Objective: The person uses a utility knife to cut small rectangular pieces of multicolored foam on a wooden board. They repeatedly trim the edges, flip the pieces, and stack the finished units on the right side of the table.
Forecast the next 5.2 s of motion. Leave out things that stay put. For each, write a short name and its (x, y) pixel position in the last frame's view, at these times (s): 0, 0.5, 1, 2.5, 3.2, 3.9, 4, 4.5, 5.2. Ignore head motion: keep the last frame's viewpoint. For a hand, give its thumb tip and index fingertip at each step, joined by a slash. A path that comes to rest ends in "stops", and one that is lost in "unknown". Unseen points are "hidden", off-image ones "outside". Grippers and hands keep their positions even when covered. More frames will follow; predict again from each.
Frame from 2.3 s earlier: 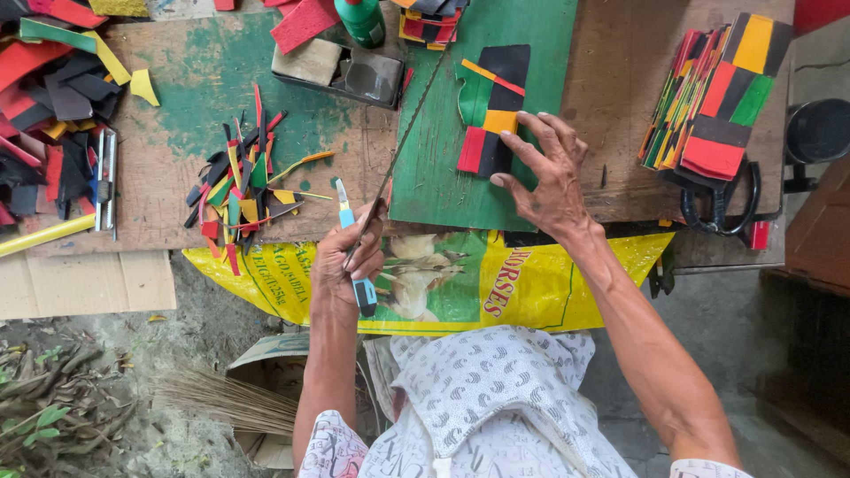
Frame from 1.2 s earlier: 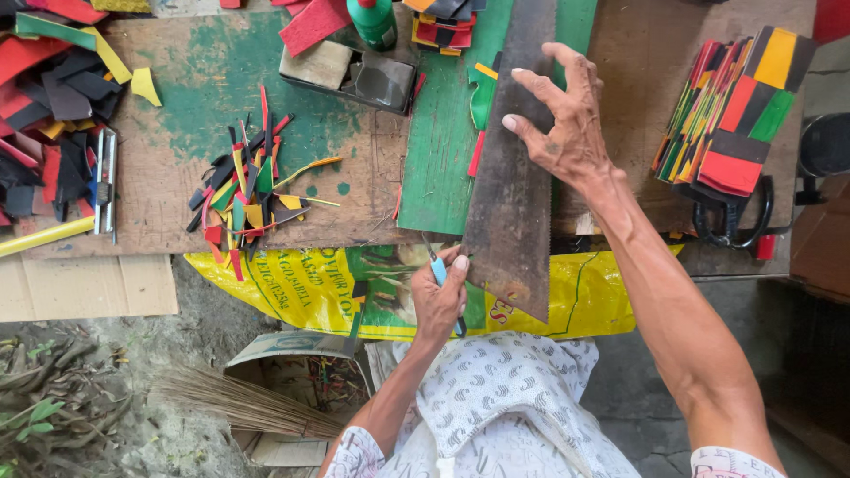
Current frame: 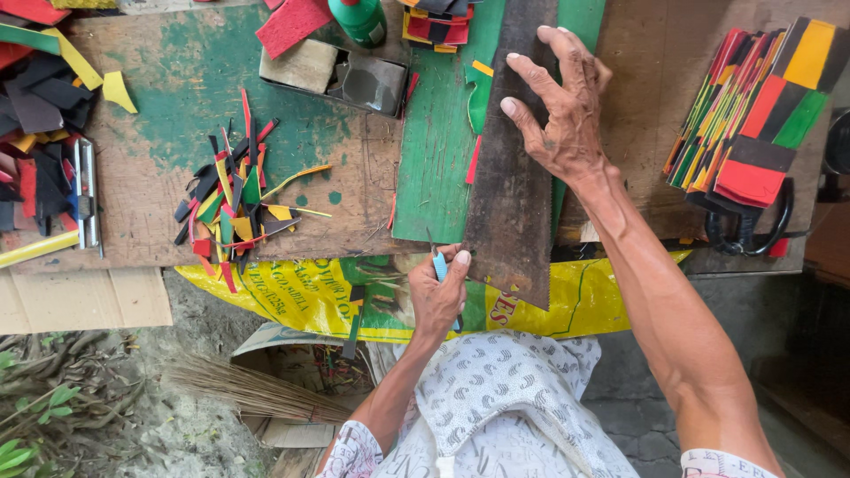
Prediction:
blue utility knife: (444, 276) (445, 277) (443, 275) (442, 274) (440, 270) (440, 154) (460, 123) (480, 77) (483, 83)
rusty saw blade: (515, 153) (516, 154) (517, 155) (514, 151) (512, 143) (509, 132) stops
left hand: (464, 256)/(465, 251) (466, 255)/(466, 250) (469, 256)/(464, 250) (467, 253)/(463, 250) (466, 250)/(461, 253) (442, 137)/(443, 119) (462, 104)/(467, 93) (487, 66)/(486, 62) (487, 76)/(482, 90)
right hand: (502, 103)/(512, 62) (505, 104)/(514, 60) (506, 104)/(513, 61) (490, 175)/(509, 59) (486, 173)/(507, 57) (484, 166)/(500, 56) stops

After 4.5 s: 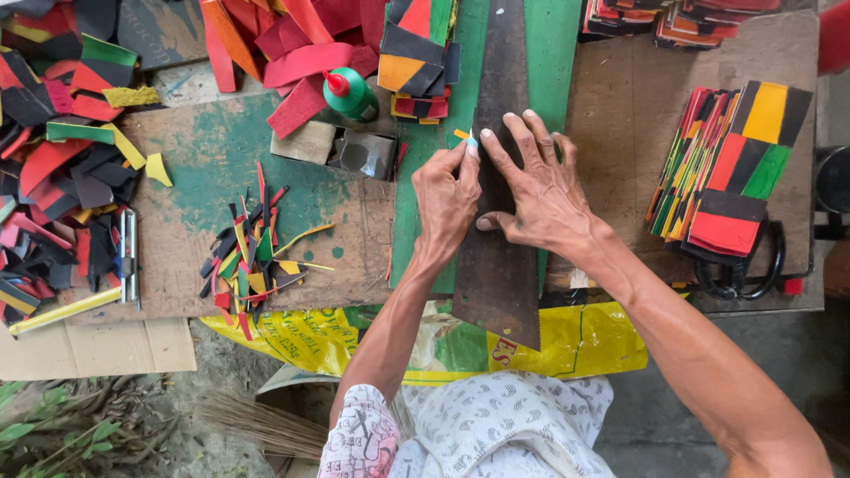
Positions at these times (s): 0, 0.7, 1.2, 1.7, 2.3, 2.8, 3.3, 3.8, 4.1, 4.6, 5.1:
blue utility knife: (470, 153) (474, 157) (470, 188) (470, 211) (461, 279) (470, 155) (473, 155) (470, 203) (469, 206) (461, 268) (448, 272)
left hand: (474, 144)/(475, 139) (477, 151)/(474, 162) (471, 190)/(469, 196) (472, 215)/(472, 213) (462, 288)/(462, 277) (472, 149)/(474, 150) (474, 153)/(473, 160) (472, 203)/(470, 211) (471, 211)/(471, 215) (462, 275)/(463, 266) (452, 265)/(452, 253)

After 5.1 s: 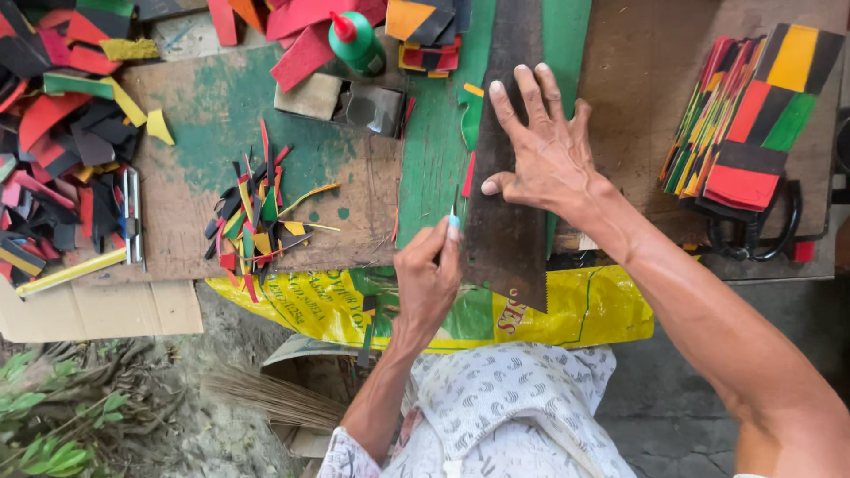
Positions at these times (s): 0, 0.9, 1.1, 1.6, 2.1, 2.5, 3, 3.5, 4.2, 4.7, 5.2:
blue utility knife: (453, 228) (479, 114) (478, 119) (473, 168) (469, 206) (463, 229) (453, 204) (441, 150) (457, 122) (478, 116) (477, 116)
left hand: (457, 221)/(457, 209) (480, 104)/(481, 114) (480, 109)/(478, 118) (475, 163)/(473, 169) (472, 203)/(474, 197) (466, 233)/(467, 231) (471, 188)/(458, 192) (460, 142)/(456, 152) (462, 121)/(454, 106) (482, 116)/(483, 109) (481, 115)/(482, 108)

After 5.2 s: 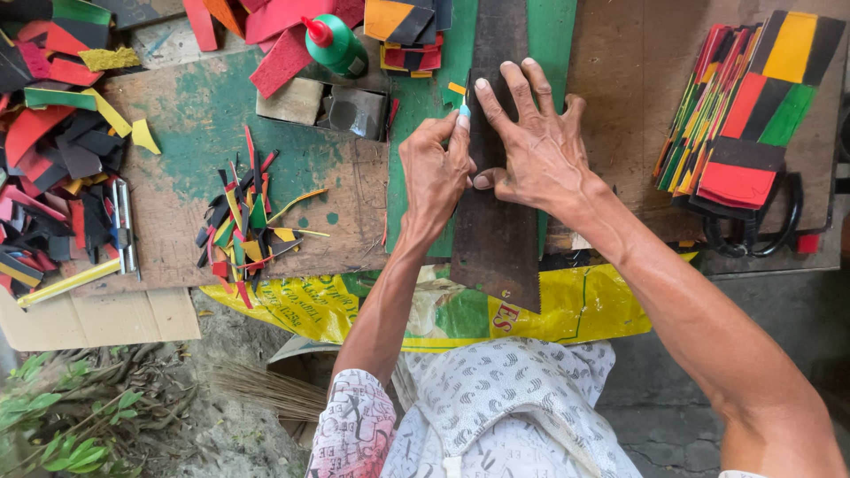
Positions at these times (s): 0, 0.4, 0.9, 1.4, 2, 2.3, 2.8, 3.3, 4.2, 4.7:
blue utility knife: (464, 117) (466, 118) (464, 154) (458, 204) (438, 166) (436, 131) (420, 268) (314, 276) (330, 205) (357, 179)
rusty saw blade: (499, 153) (499, 153) (499, 153) (499, 153) (499, 153) (499, 153) (493, 151) (417, 176) (476, 134) (476, 134)
patchwork foam piece with thin diagonal stripe: (456, 132) (456, 132) (456, 132) (456, 132) (456, 132) (466, 135) (481, 140) (495, 145) (773, 105) (804, 112)
thin multicolored foam strip: hidden hidden hidden hidden hidden (450, 101) (378, 145) stops
left hand: (467, 117)/(470, 109) (467, 123)/(464, 127) (467, 154)/(465, 164) (459, 211)/(459, 215) (455, 147)/(451, 159) (447, 129)/(438, 138) (443, 256)/(435, 254) (332, 248)/(322, 243) (325, 200)/(325, 173) (350, 142)/(367, 163)
right hand: (482, 188)/(482, 86) (485, 188)/(484, 86) (487, 184)/(484, 82) (482, 184)/(483, 81) (486, 181)/(486, 76) (487, 178)/(487, 75) (500, 118)/(523, 47) (513, 135)/(538, 70) (736, 112)/outside (745, 106)/outside

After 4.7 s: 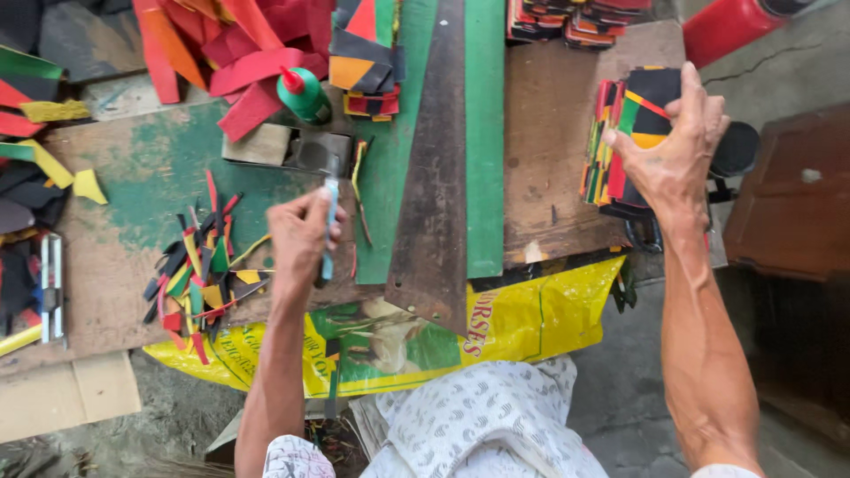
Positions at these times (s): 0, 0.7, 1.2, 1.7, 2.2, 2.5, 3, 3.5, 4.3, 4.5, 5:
blue utility knife: (328, 219) (297, 193) (299, 178) (312, 178) (323, 210) (303, 202) (318, 208) (323, 213) (349, 285) (347, 290) (370, 328)
patchwork foam piece with red triangle: (364, 29) (364, 29) (364, 29) (364, 29) (364, 29) (364, 29) outside outside (484, 198) (485, 216) (510, 227)
left hand: (322, 186)/(336, 205) (303, 188)/(293, 186) (304, 194)/(297, 186) (307, 193)/(311, 192) (314, 192)/(331, 202) (300, 185)/(321, 208) (309, 186)/(328, 207) (314, 189)/(331, 209) (346, 275)/(359, 281) (351, 292)/(352, 290) (389, 305)/(372, 299)
right hand: (611, 137)/(696, 67) (601, 128)/(640, 74) (603, 241)/(650, 130) (599, 226)/(643, 128) (428, 83)/(422, 43) (385, 26)/outside (372, 28)/outside (360, 10)/outside (518, 196)/(535, 186) (515, 226)/(536, 197) (532, 242)/(550, 217)

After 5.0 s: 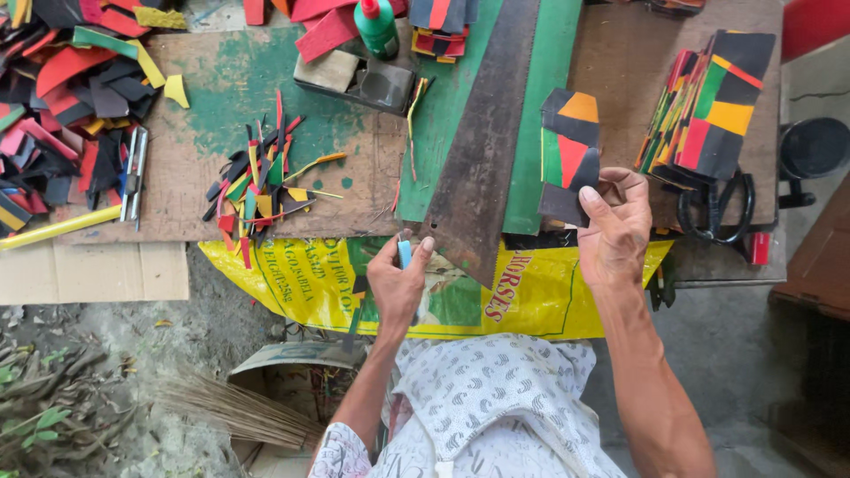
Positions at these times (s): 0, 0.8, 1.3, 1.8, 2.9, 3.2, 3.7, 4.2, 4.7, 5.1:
blue utility knife: (405, 259) (364, 233) (367, 224) (391, 250) (455, 271) stops
rusty saw blade: (486, 133) (443, 126) (445, 136) (465, 152) (521, 180) stops
patchwork foam piece with red triangle: (568, 158) (523, 162) (505, 134) (494, 130) stops
left hand: (428, 239)/(412, 233) (361, 203)/(370, 192) (364, 199)/(374, 187) (406, 221)/(405, 218) (472, 253)/(478, 258) stops
right hand: (586, 195)/(610, 172) (520, 229)/(532, 185) (507, 204)/(516, 157) (528, 168)/(543, 124) (507, 131)/(516, 96) (507, 130)/(516, 99) (509, 132)/(516, 100) (511, 133)/(516, 100) (510, 134)/(515, 101) (503, 147)/(515, 103)

